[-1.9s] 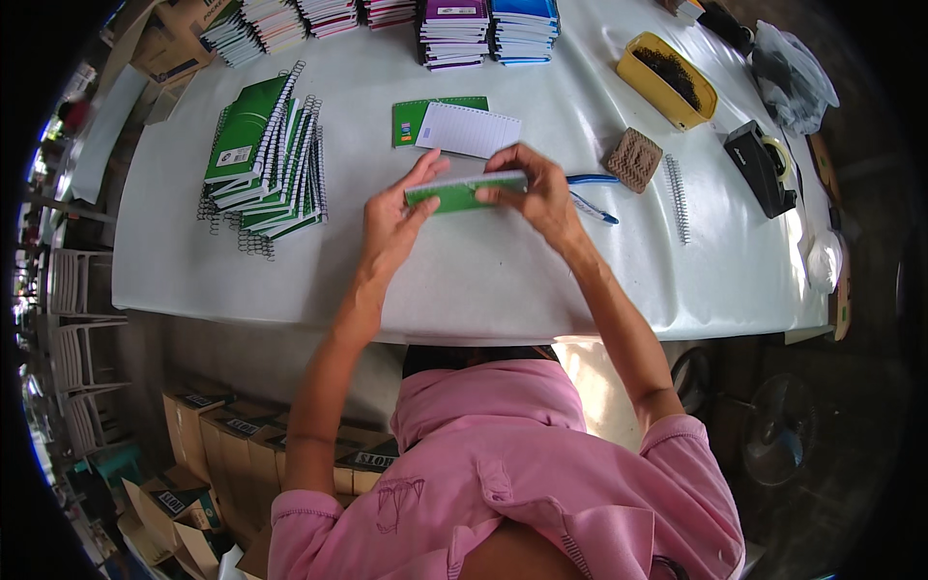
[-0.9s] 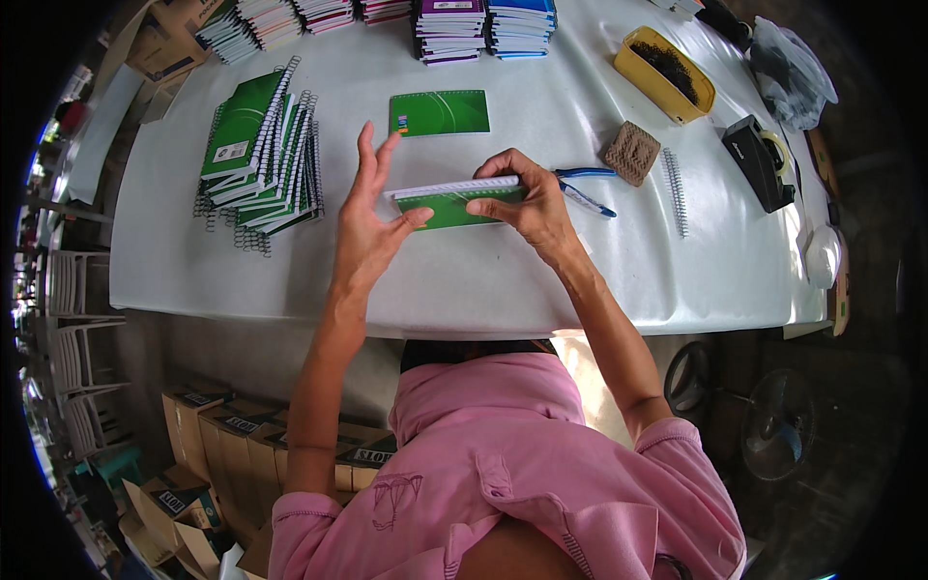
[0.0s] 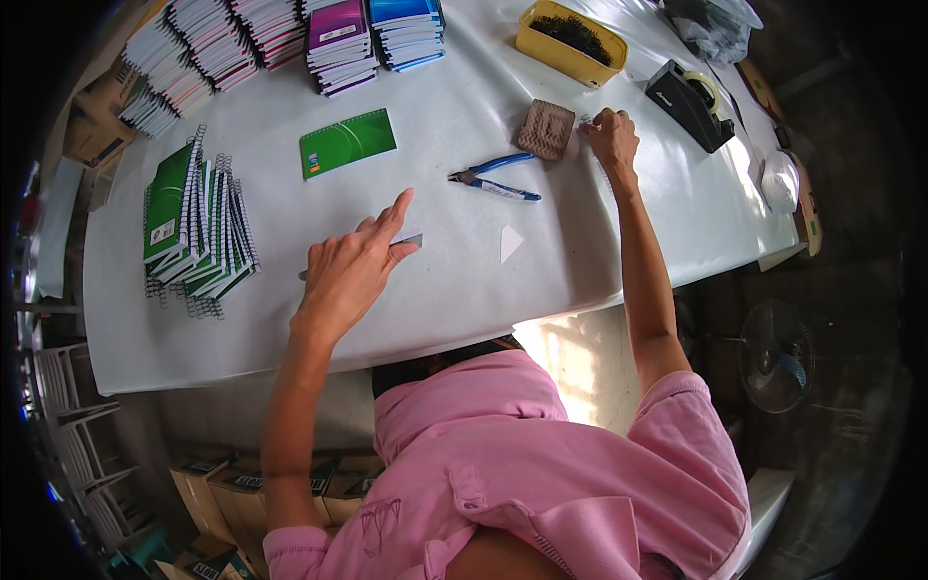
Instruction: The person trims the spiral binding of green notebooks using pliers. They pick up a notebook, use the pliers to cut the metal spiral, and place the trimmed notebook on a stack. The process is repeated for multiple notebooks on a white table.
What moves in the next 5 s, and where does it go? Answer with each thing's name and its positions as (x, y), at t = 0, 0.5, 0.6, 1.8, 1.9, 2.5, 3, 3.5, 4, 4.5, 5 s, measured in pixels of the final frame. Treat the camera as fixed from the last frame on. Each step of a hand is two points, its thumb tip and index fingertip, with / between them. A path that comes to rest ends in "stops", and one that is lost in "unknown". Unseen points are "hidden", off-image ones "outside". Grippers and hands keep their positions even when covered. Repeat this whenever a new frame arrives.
green notebook: (370, 257) (375, 249) (373, 249) (373, 262) (383, 263) (382, 256) (334, 222) (382, 213) (378, 210) (376, 199) (384, 198)
brown block: (545, 129) (545, 129) (545, 129) (553, 135) (559, 144) (466, 168) (386, 181) (413, 175) (415, 158) (396, 154) (367, 166)
metal spiral coil: (590, 129) (474, 181) (457, 198) (471, 254) (474, 265) (451, 263) (400, 209) (437, 197) (403, 196) (389, 180) (358, 190)
left hand: (409, 246)/(402, 194) (413, 233)/(418, 183) (413, 238)/(416, 187) (434, 273)/(443, 224) (453, 277)/(460, 224) (440, 279)/(450, 212) (374, 223)/(353, 149) (403, 225)/(374, 158) (389, 223)/(369, 150) (366, 202)/(329, 126) (363, 198)/(319, 138)
right hand: (584, 120)/(597, 120) (479, 178)/(465, 165) (452, 206)/(440, 195) (541, 149)/(540, 119) (562, 159)/(561, 116) (495, 205)/(467, 174) (406, 165)/(392, 164) (431, 150)/(415, 162) (416, 149)/(406, 160) (406, 119)/(396, 136) (374, 140)/(386, 144)

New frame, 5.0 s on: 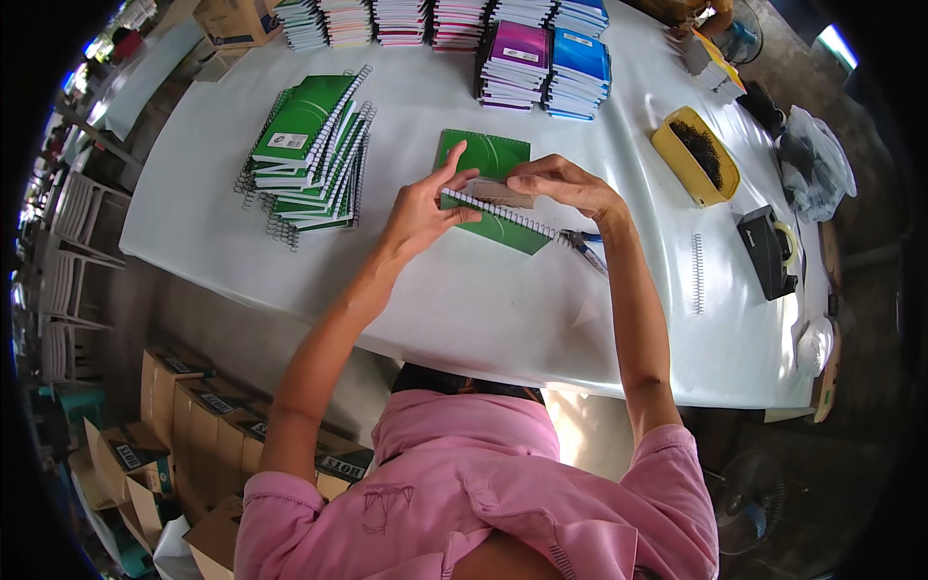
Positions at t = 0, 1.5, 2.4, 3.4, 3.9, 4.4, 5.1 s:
green notebook: (497, 225) (492, 199) (354, 95) (290, 120) stops
green notebook: (486, 155) (486, 155) (486, 155) (485, 185) (495, 250) (487, 233) (491, 258)
blue-handled pliers: (584, 246) (507, 260) (573, 250) stops
brown block: (500, 191) (599, 190) stops
metal spiral coil: (502, 213) (495, 193) (352, 69) hidden hidden hidden hidden
metal spiral coil: (699, 273) (699, 273) (699, 273) (699, 273) (699, 273) (699, 273) (682, 252)
left hand: (478, 216)/(464, 142) (463, 229)/(480, 169) (269, 119)/(317, 49) (420, 196)/(398, 112) (479, 259)/(499, 216) (485, 241)/(463, 140) (507, 260)/(541, 229)
right hand: (519, 173)/(516, 178) (497, 274)/(507, 240) (426, 146)/(440, 87) (479, 198)/(482, 166) (502, 252)/(507, 241) (486, 241)/(493, 232) (672, 249)/(675, 233)

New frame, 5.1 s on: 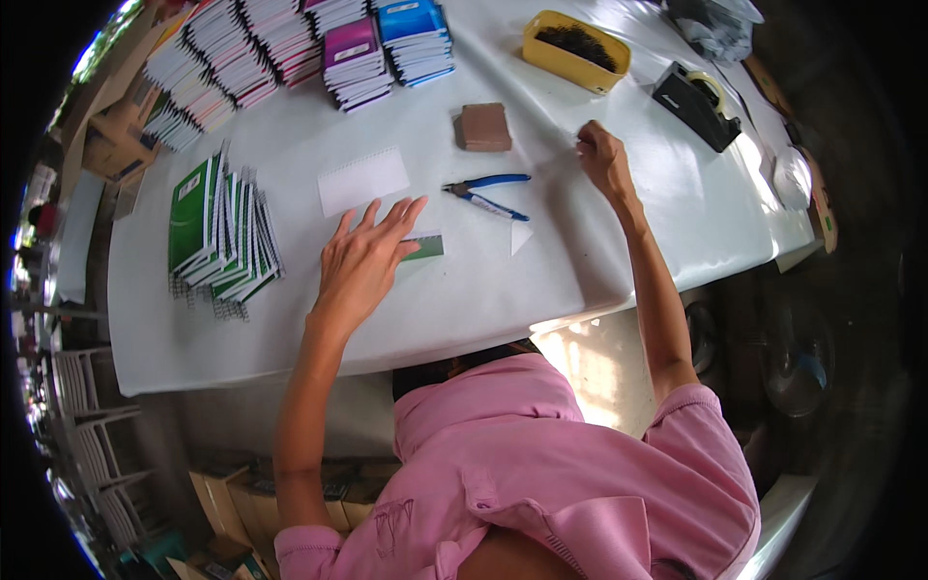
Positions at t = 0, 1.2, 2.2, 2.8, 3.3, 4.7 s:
green notebook: (399, 249) (362, 206) (390, 258) (358, 230) (390, 249) (397, 245)
metal spiral coil: (580, 145) hidden (449, 187) (442, 135) (473, 169) (438, 215)
left hand: (412, 243)/(425, 200) (355, 227)/(297, 187) (380, 273)/(305, 214) (377, 214)/(369, 171) (407, 243)/(406, 204) (412, 238)/(410, 198)
right hand: (582, 148)/(575, 132) (399, 213)/(392, 183) (408, 263)/(406, 254) (464, 131)/(481, 127) (471, 185)/(452, 178) (448, 220)/(444, 210)

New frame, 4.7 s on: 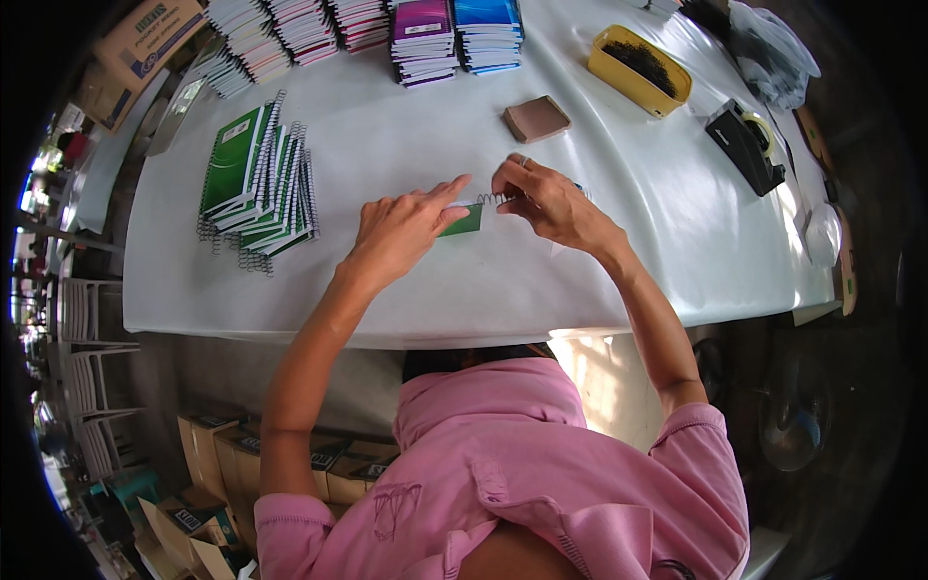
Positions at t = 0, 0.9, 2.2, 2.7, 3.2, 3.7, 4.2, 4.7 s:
green notebook: (442, 220) (425, 227) (427, 216) (428, 205) (432, 196) stops
blue-handled pliers: (580, 191) (580, 191) (580, 191) (580, 191) (580, 191) (580, 191) (580, 191) (517, 186)
brown block: (536, 119) (502, 161) (466, 169) (455, 166) (438, 171) (422, 165) (426, 153) (496, 134)
metal spiral coil: (500, 199) (507, 217) (465, 200) (446, 189) (426, 186) (418, 182) stops
left hand: (460, 217)/(464, 176) (446, 239)/(443, 181) (440, 222)/(423, 166) (429, 208)/(407, 136) (421, 201)/(370, 144) (415, 200)/(373, 144) (407, 193)/(386, 150) (409, 202)/(415, 179)
right hand: (501, 206)/(498, 195) (501, 167)/(491, 158) (487, 157)/(465, 172) (463, 155)/(454, 163) (446, 156)/(447, 160) (433, 151)/(429, 158) (428, 149)/(431, 145) (528, 203)/(528, 167)

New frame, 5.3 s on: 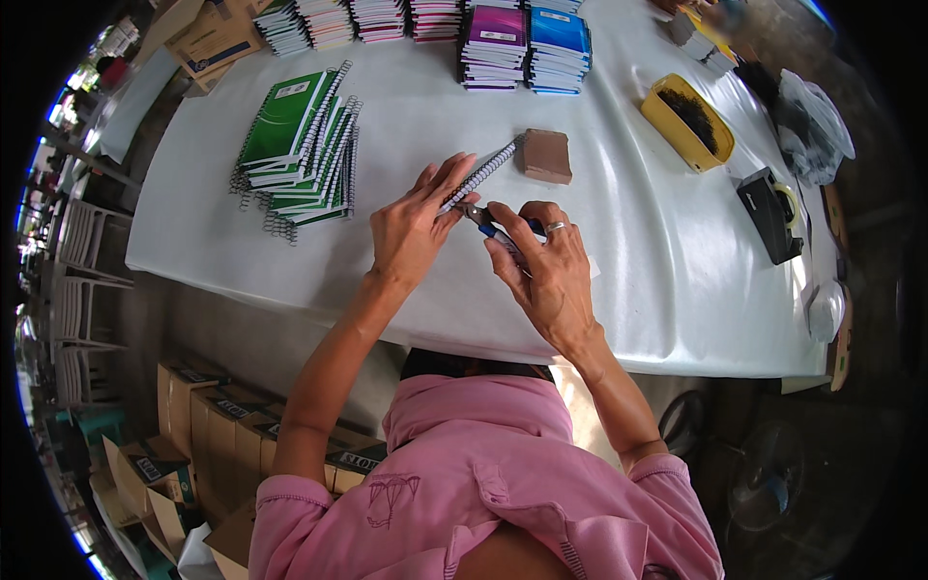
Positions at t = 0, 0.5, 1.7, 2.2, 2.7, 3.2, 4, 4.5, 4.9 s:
green notebook: (476, 178) (433, 128) (308, 120) (308, 121) (298, 142) (311, 154) (403, 176) (392, 169) (381, 172)
stack of green spiral notebooks: (297, 152) (297, 152) (309, 160) (309, 156) (303, 161) (322, 176) (408, 200) (402, 197) (397, 192)
blue-handled pliers: (497, 229) (534, 206) (549, 206) stops
metal spiral coil: (478, 175) (452, 133) hidden hidden hidden hidden hidden hidden hidden
left hand: (473, 201)/(468, 153) (439, 160)/(440, 108) (268, 97)/(304, 115) (226, 225)/(254, 223) (278, 200)/(302, 191) (271, 207)/(292, 201) (329, 262)/(356, 239) (398, 94)/(388, 131) (383, 138)/(382, 164)
right hand: (490, 248)/(495, 213) (537, 222)/(533, 216) (363, 69)/(347, 112) (308, 17)/(329, 41) (279, 85)/(304, 117) (351, 92)/(362, 147) (479, 112)/(449, 169) (426, 275)/(433, 268) (442, 241)/(447, 239)

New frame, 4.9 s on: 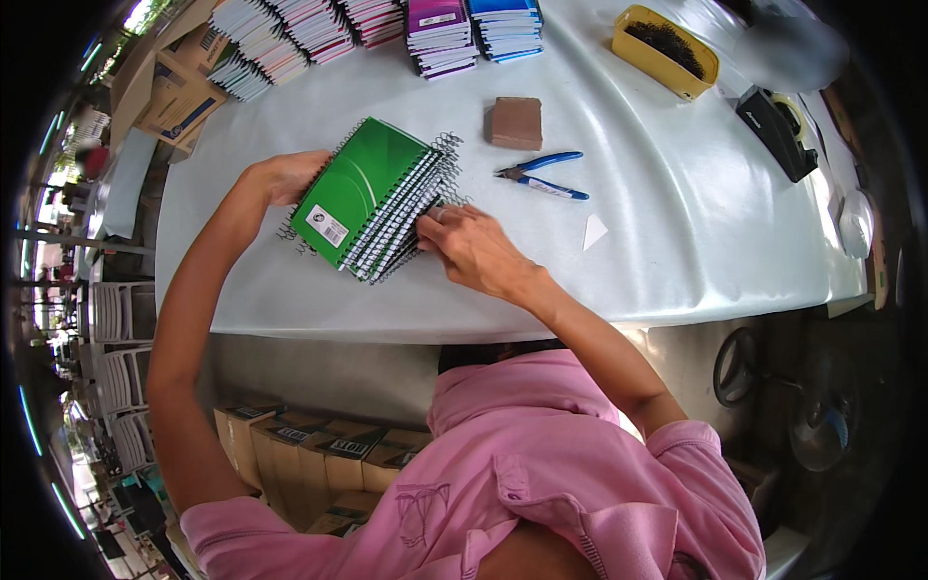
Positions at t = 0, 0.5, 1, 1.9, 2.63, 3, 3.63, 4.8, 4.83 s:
green notebook: (358, 190) (348, 181) (330, 188) (361, 178) (347, 183) (343, 180) (333, 192) (365, 192) (357, 189)
stack of green spiral notebooks: (377, 204) (369, 200) (357, 208) (380, 202) (370, 199) (369, 200) (373, 212) (398, 214) (391, 211)
blue-handled pliers: (539, 174) (539, 174) (539, 174) (539, 174) (539, 174) (539, 174) (498, 183) (553, 220) (552, 208)
left hand: (352, 157)/(361, 180) (354, 98)/(368, 157) (383, 111)/(379, 69) (335, 283)/(341, 269) (347, 107)/(364, 160) (384, 105)/(372, 90) (422, 188)/(424, 155) (458, 169)/(531, 143) (447, 165)/(520, 136)
right hand: (431, 240)/(435, 237) (379, 305)/(362, 257) (526, 191)/(526, 158) (468, 147)/(447, 180) (370, 277)/(369, 267) (554, 168)/(565, 145) (485, 209)/(520, 174) (538, 226)/(543, 210) (536, 213)/(536, 204)

